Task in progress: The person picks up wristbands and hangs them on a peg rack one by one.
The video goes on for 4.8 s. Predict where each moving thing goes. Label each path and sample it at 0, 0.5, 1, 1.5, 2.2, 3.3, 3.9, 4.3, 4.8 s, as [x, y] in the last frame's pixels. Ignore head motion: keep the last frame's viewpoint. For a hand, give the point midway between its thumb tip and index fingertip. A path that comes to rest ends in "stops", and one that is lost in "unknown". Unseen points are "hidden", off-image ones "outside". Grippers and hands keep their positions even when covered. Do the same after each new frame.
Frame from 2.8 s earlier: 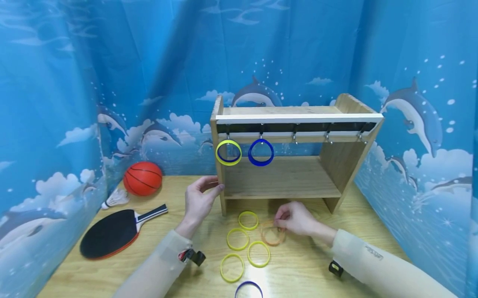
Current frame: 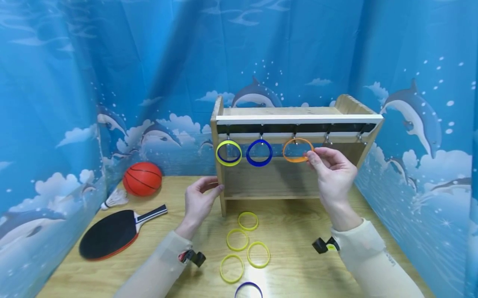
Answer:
orange wristband: [298, 150] [292, 154] [289, 154] [289, 154] [293, 152] stops
right hand: [310, 151] [300, 161] [291, 166] [287, 167] [292, 170] [257, 244] [259, 247] stops

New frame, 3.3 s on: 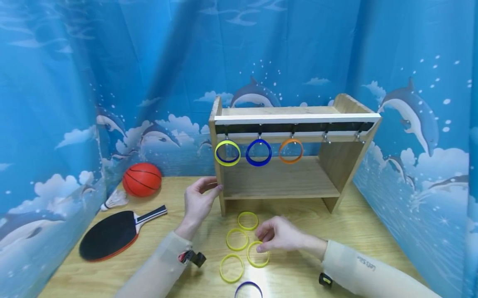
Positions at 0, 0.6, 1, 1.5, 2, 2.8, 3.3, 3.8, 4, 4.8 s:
yellow wristband: [258, 254] [258, 255] [259, 256] [259, 256] [260, 253] [265, 222] [284, 173] [295, 151] stops
right hand: [256, 244] [258, 246] [259, 245] [260, 247] [261, 244] [270, 213] [296, 166] [307, 146] [308, 143] [304, 150]

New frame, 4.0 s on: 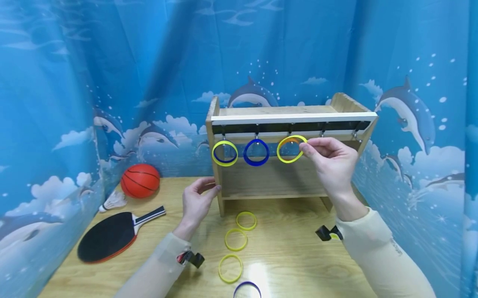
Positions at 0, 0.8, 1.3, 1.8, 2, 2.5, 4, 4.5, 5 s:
right hand: [305, 143] [302, 150] [300, 151] [300, 156] [298, 161] [279, 185] [246, 284] stops

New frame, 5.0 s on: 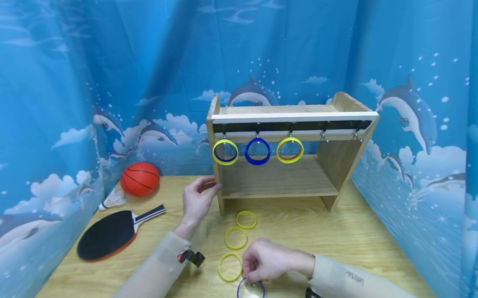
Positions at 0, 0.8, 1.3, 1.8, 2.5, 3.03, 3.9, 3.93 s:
blue wristband: [251, 290] [264, 252] [294, 202] [327, 157] [325, 149] [322, 150] stops
right hand: [247, 281] [266, 243] [303, 194] [340, 153] [338, 148] [331, 153] [278, 198] [274, 202]

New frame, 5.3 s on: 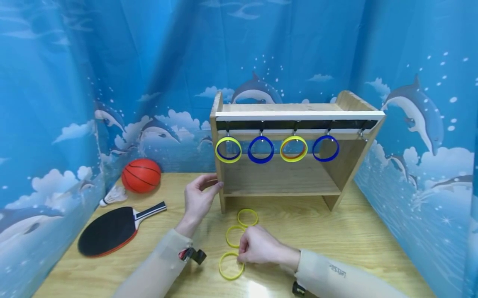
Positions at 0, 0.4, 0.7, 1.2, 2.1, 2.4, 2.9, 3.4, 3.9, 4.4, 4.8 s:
yellow wristband: [232, 266] [236, 269] [237, 268] [240, 257] [318, 162] [332, 146] [326, 150] stops
right hand: [239, 260] [241, 258] [242, 256] [246, 246] [333, 157] [349, 145] [339, 153] [339, 155] [316, 175] [265, 212] [255, 221]

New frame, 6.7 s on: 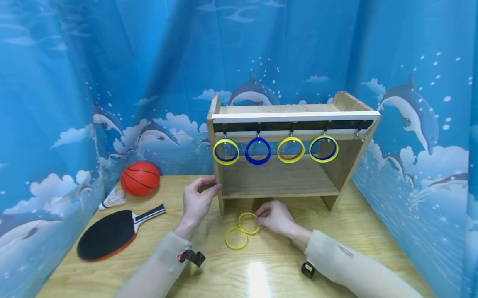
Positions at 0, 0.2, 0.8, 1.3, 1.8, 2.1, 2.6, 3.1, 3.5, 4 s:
yellow wristband: [249, 223] [251, 224] [277, 200] [351, 155] [360, 148] [356, 150] stops
right hand: [256, 221] [257, 219] [289, 196] [367, 154] [373, 150] [366, 154] [354, 163] [296, 196] [258, 222] [242, 234]

